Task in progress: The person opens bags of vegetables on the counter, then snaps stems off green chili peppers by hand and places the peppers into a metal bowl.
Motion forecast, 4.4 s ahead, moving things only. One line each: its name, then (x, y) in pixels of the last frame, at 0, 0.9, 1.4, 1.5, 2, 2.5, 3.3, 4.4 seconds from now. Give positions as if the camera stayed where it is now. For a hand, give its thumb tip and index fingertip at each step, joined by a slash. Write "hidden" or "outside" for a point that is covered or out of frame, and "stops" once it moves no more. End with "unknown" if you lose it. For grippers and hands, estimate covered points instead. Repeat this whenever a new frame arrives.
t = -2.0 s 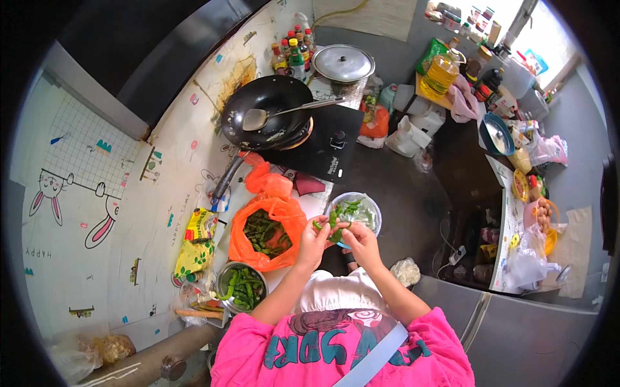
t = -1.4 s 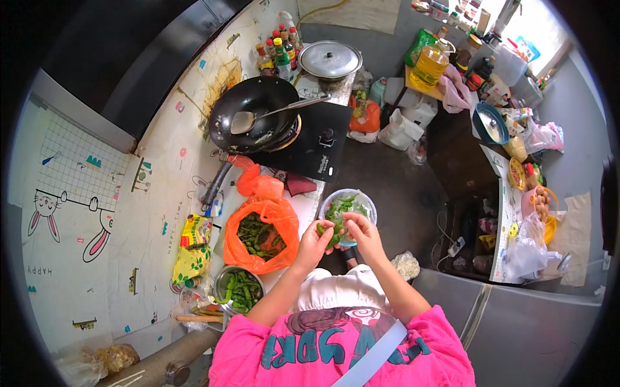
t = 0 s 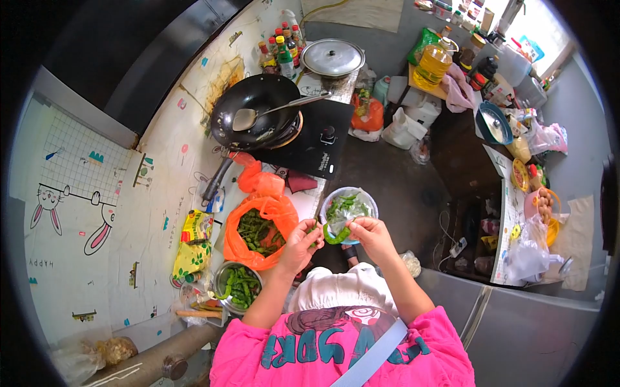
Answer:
curved green chili pepper: (335, 238) (337, 241) (331, 237) (329, 236) (327, 236) (331, 249) (338, 255) (323, 243)
small bunch of green chili peppers: (312, 235) (315, 262) (308, 249) (306, 246) (303, 245) hidden hidden hidden
left hand: (316, 229)/(318, 226) (339, 253)/(321, 254) (333, 245)/(315, 243) (333, 243)/(311, 240) (328, 242)/(309, 240) (327, 226)/(336, 227) (342, 239)/(351, 247) (313, 242)/(323, 223)
right hand: (352, 225)/(346, 226) (347, 241)/(340, 230) (348, 238)/(340, 229) (348, 238)/(341, 229) (347, 237)/(341, 227) (349, 235)/(346, 233) (349, 241)/(353, 244) (336, 223)/(333, 216)

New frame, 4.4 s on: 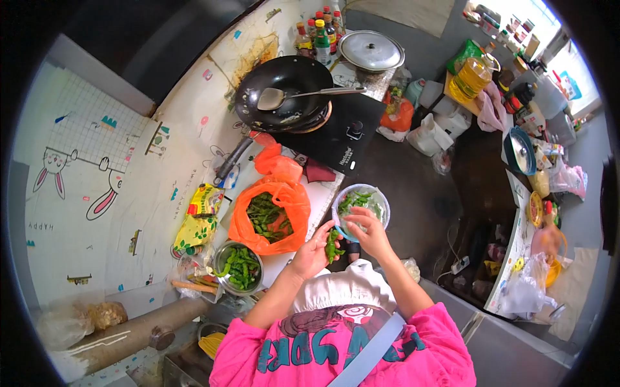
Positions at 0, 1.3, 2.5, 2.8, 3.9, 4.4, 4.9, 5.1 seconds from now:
curved green chili pepper: (332, 244) (316, 253) (326, 244) (302, 249) hidden hidden hidden hidden
left hand: (323, 242)/(336, 223) (308, 242)/(319, 243) (321, 232)/(328, 234) (293, 242)/(302, 239) (264, 237)/(264, 233) (277, 237)/(278, 234) (269, 237)/(268, 227) (264, 232)/(256, 224)
right hand: (349, 226)/(347, 218) (314, 239)/(314, 238) (350, 221)/(349, 215) (352, 221)/(356, 204) (284, 256)/(281, 250) (289, 255)/(276, 241) (303, 255)/(290, 236) (304, 257)/(292, 237)

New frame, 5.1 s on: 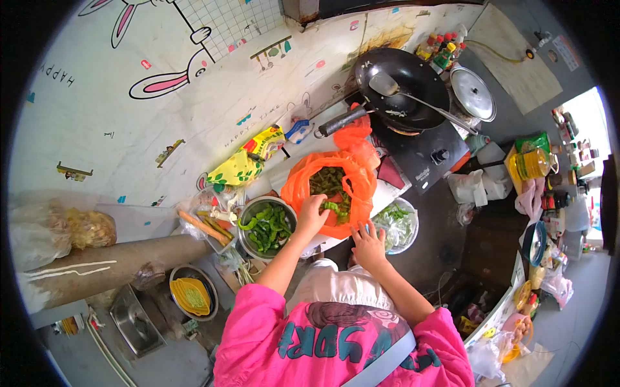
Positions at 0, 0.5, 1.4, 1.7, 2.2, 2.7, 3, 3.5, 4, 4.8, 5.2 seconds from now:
long green chili pepper: (332, 207) (340, 220) (352, 253) (359, 259) (371, 261) (381, 247) (381, 254) (378, 260) (388, 258) (323, 230) hidden
left hand: (327, 208)/(325, 197) (341, 225)/(336, 210) (362, 247)/(362, 228) (369, 249)/(374, 238) (378, 250)/(379, 243) (387, 252)/(385, 220) (385, 260)/(382, 221) (385, 250)/(388, 253) (392, 242)/(399, 246) (323, 228)/(324, 226) (289, 213)/(286, 202)
right hand: (355, 249)/(353, 226) (353, 231)/(354, 215) (366, 242)/(363, 243) (372, 244)/(373, 248) (389, 254)/(388, 245) (417, 240)/(423, 227) (386, 248)/(387, 241) (386, 242)/(386, 247) (398, 242)/(399, 239) (410, 226)/(413, 216) (357, 215)/(354, 210)

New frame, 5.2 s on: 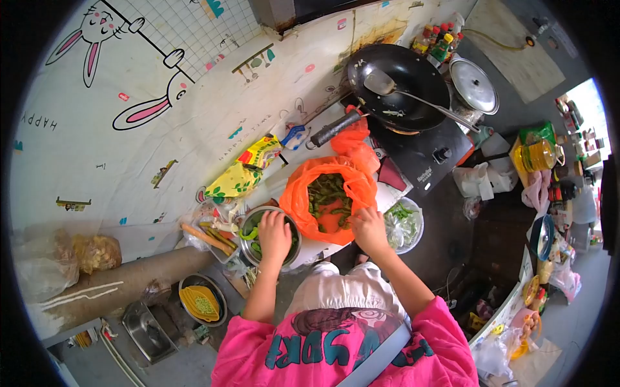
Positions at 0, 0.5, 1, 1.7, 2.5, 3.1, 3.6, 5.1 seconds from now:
left hand: (287, 225)/(283, 215) (305, 211)/(306, 203) (302, 209)/(304, 203) (302, 214)/(303, 204) (339, 226)/(339, 216) (345, 239)/(345, 229) (313, 195)/(314, 190) (376, 245)/(377, 240)
right hand: (355, 225)/(352, 219) (325, 197)/(319, 188) (318, 191)/(319, 190) (322, 195)/(323, 194) (420, 230)/(419, 229) (421, 226)/(420, 222) (372, 225)/(370, 222) (381, 249)/(382, 236)

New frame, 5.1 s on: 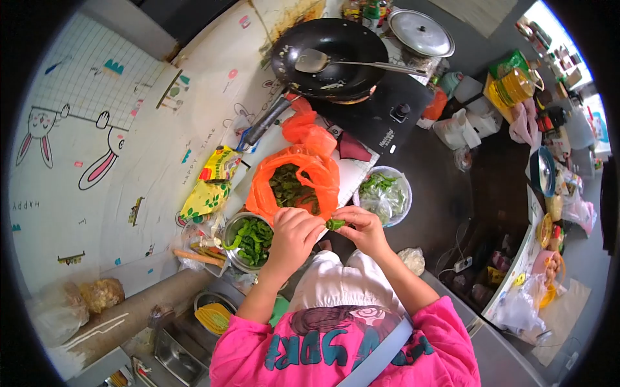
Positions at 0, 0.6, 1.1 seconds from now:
short green chili pepper: (334, 224) (380, 221) hidden
left hand: (322, 228)/(320, 223) (370, 226)/(369, 214) (356, 232)/(356, 221)
right hand: (339, 229)/(334, 216) (380, 223)/(376, 217) (395, 208)/(398, 199)

